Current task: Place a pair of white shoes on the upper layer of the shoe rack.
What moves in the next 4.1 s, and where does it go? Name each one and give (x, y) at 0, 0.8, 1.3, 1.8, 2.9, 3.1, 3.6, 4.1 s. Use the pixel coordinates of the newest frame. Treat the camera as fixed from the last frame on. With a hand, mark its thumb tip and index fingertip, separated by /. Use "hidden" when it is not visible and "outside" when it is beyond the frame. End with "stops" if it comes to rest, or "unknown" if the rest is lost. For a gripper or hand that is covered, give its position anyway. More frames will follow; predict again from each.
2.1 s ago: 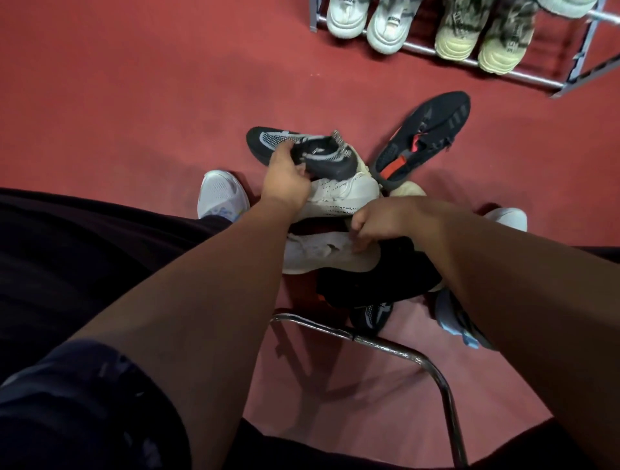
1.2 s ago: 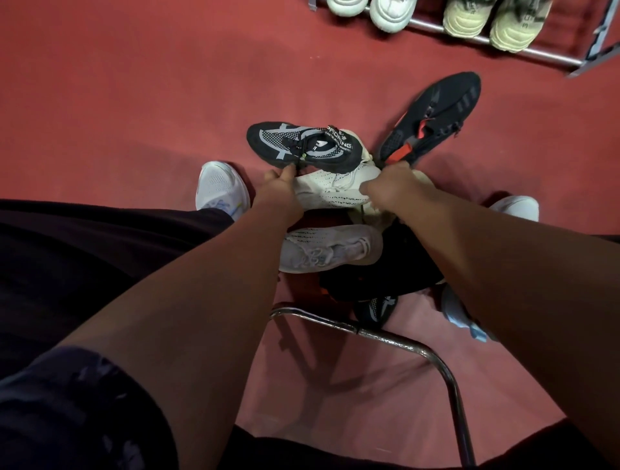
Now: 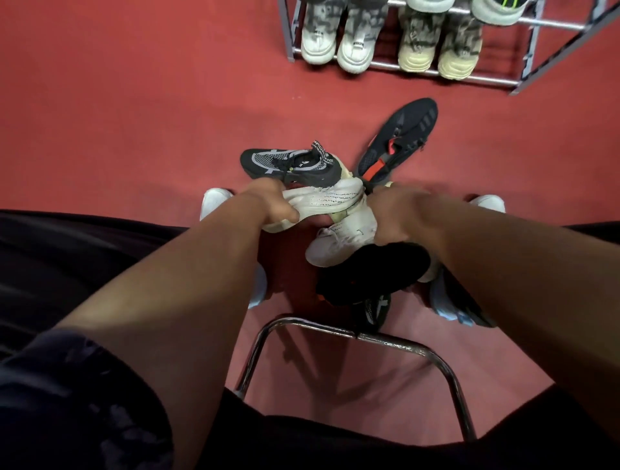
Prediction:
white sneaker: (316, 203) (360, 141) (352, 109) outside outside outside outside outside
white sneaker: (347, 235) (476, 121) (454, 138) outside outside outside outside outside
left hand: (296, 220)/(282, 208) (351, 191)/(317, 181) (364, 157)/(330, 165) outside outside outside outside outside
right hand: (378, 237)/(377, 220) (508, 166)/(558, 120) (459, 158)/(484, 190) outside outside outside outside outside

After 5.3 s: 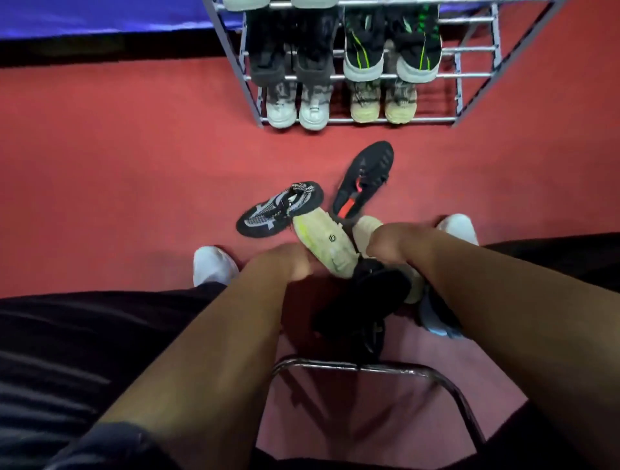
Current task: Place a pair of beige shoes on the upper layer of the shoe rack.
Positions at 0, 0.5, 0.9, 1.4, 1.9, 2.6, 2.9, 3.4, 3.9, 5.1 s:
beige sneaker: (325, 242) (325, 242) (323, 238) (323, 239) (326, 235) (300, 189) (297, 181) (294, 176) (290, 168) outside
beige sneaker: (373, 237) (373, 237) (381, 254) (375, 254) (377, 239) (354, 168) (339, 179) (336, 173) (338, 166) outside
left hand: (314, 269)/(309, 273) (334, 245)/(329, 249) (335, 252)/(329, 256) (322, 259)/(323, 259) (333, 242)/(331, 248) (280, 206)/(280, 200) (294, 221)/(280, 211) (304, 223)/(261, 190) (296, 204)/(277, 196) (470, 36)/(390, 50)
right hand: (376, 259)/(382, 264) (363, 265)/(372, 256) (384, 243)/(394, 242) (371, 263)/(381, 261) (381, 250)/(385, 237) (368, 195)/(359, 177) (353, 210)/(356, 187) (322, 209)/(348, 176) (335, 193)/(366, 167) (593, 27)/outside

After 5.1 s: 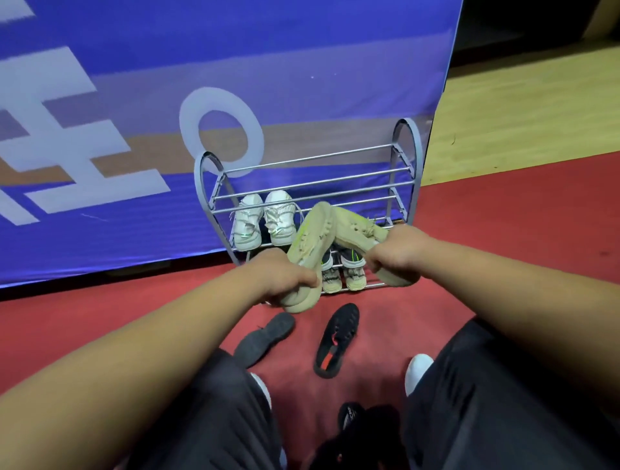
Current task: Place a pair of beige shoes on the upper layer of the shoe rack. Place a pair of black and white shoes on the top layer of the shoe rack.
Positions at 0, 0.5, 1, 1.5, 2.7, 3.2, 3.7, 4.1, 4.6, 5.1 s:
beige sneaker: (310, 252) (321, 195) (318, 205) (319, 207) (315, 217) stops
beige sneaker: (366, 240) (353, 193) (348, 196) (348, 203) (344, 215) stops
black and white sneaker: (350, 419) (350, 419) (350, 419) (350, 419) (350, 419) (350, 419) (350, 419) (350, 419) (336, 422) (322, 398)
black and red sneaker: (363, 441) (363, 441) (363, 441) (363, 441) (363, 441) (363, 441) (344, 446) (308, 401) (295, 370) (304, 368)
left hand: (320, 279)/(297, 284) (331, 220)/(318, 225) (328, 224)/(306, 223) (331, 225)/(303, 216) (291, 332)/(281, 341) (334, 455)/(334, 442) (331, 444)/(328, 439) (289, 407)/(287, 403) (289, 390)/(293, 384) (292, 379)/(300, 379)
right hand: (370, 267)/(385, 265) (350, 219)/(364, 222) (343, 220)/(364, 214) (343, 223)/(363, 216) (321, 313)/(336, 317) (346, 416)/(356, 409) (352, 402)/(352, 399) (353, 377)/(353, 378) (347, 412)/(336, 401) (355, 373)/(341, 371)

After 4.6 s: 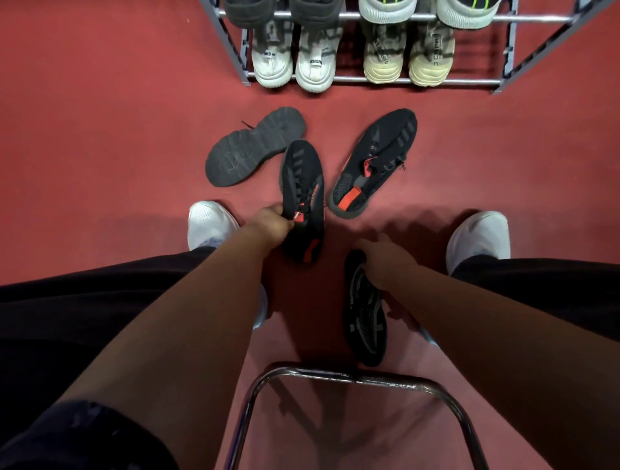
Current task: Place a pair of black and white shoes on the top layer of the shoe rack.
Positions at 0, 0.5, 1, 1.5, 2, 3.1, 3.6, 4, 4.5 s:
black and white sneaker: (255, 146) (255, 146) (255, 146) (255, 146) (250, 140) (253, 135) (264, 156) (261, 156) (235, 155)
black and white sneaker: (365, 307) (359, 280) (341, 162) (356, 163) (354, 153) (356, 165) (322, 147) (314, 153) (356, 129)
black and red sneaker: (302, 201) (316, 202) stops
left hand: (291, 228)/(297, 219) (299, 219)/(309, 219) (293, 174)/(300, 177) (294, 191)/(290, 199) (276, 153)/(291, 103) (265, 179)/(217, 159) (288, 199)/(237, 182) (278, 195)/(247, 188) (265, 201)/(243, 192)
right hand: (367, 267)/(353, 248) (395, 227)/(375, 220) (386, 208)/(374, 199) (353, 188)/(383, 178) (343, 195)/(383, 152) (345, 198)/(380, 173) (326, 180)/(352, 148) (319, 197)/(345, 159) (356, 168)/(380, 169)

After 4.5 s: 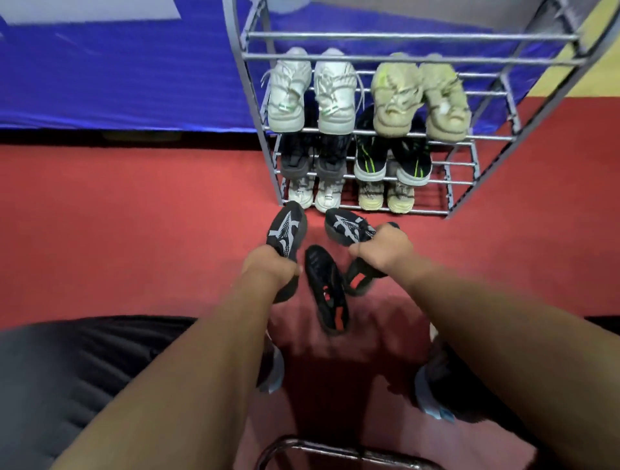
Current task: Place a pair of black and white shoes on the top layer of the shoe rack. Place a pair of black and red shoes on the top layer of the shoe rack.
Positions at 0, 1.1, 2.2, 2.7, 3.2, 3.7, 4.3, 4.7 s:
black and white sneaker: (286, 242) outside (287, 22) (287, 26) (288, 28) (283, 32) stops
black and white sneaker: (353, 231) (369, 9) (347, 30) (342, 28) (341, 31) (336, 31) stops
black and red sneaker: (366, 267) (366, 267) (366, 267) (366, 267) (366, 267) (366, 267) (366, 267) (370, 248)
left hand: (300, 269)/(285, 265) (309, 0)/(276, 14) (307, 38)/(266, 7) (302, 55)/(264, 10) (290, 70)/(268, 42) (308, 201)/(289, 207) (352, 327)/(326, 312) (346, 321)/(309, 300)
right hand: (353, 251)/(367, 252) (364, 0)/outside (322, 40)/(351, 25) (313, 39)/(337, 26) (321, 52)/(348, 23) (374, 122)/(375, 137) (369, 282)/(380, 283) (343, 269)/(382, 263)

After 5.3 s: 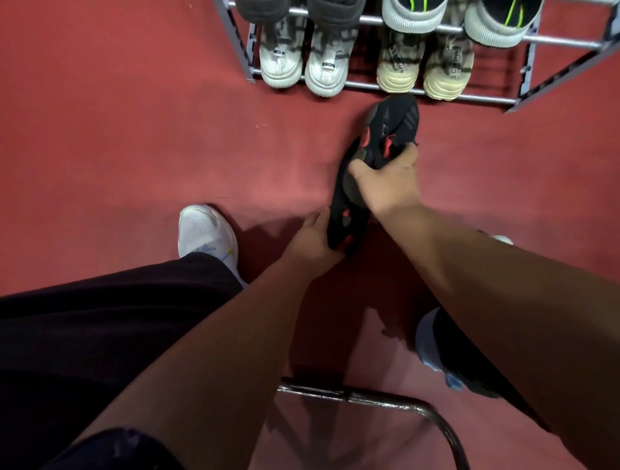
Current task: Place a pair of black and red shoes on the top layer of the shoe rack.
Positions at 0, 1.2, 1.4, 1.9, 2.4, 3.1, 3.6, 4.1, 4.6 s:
black and red sneaker: (382, 147) (310, 172) (309, 172) (285, 216) hidden hidden hidden hidden hidden
black and red sneaker: (348, 208) (361, 185) (360, 183) (393, 182) (554, 51) hidden outside outside outside
left hand: (341, 255)/(329, 215) (329, 229)/(275, 202) (320, 229)/(279, 207) (285, 261)/(269, 254) unknown
right hand: (356, 159)/(402, 149) (327, 238)/(381, 203) (341, 243)/(388, 198) (401, 212)/(433, 211) unknown

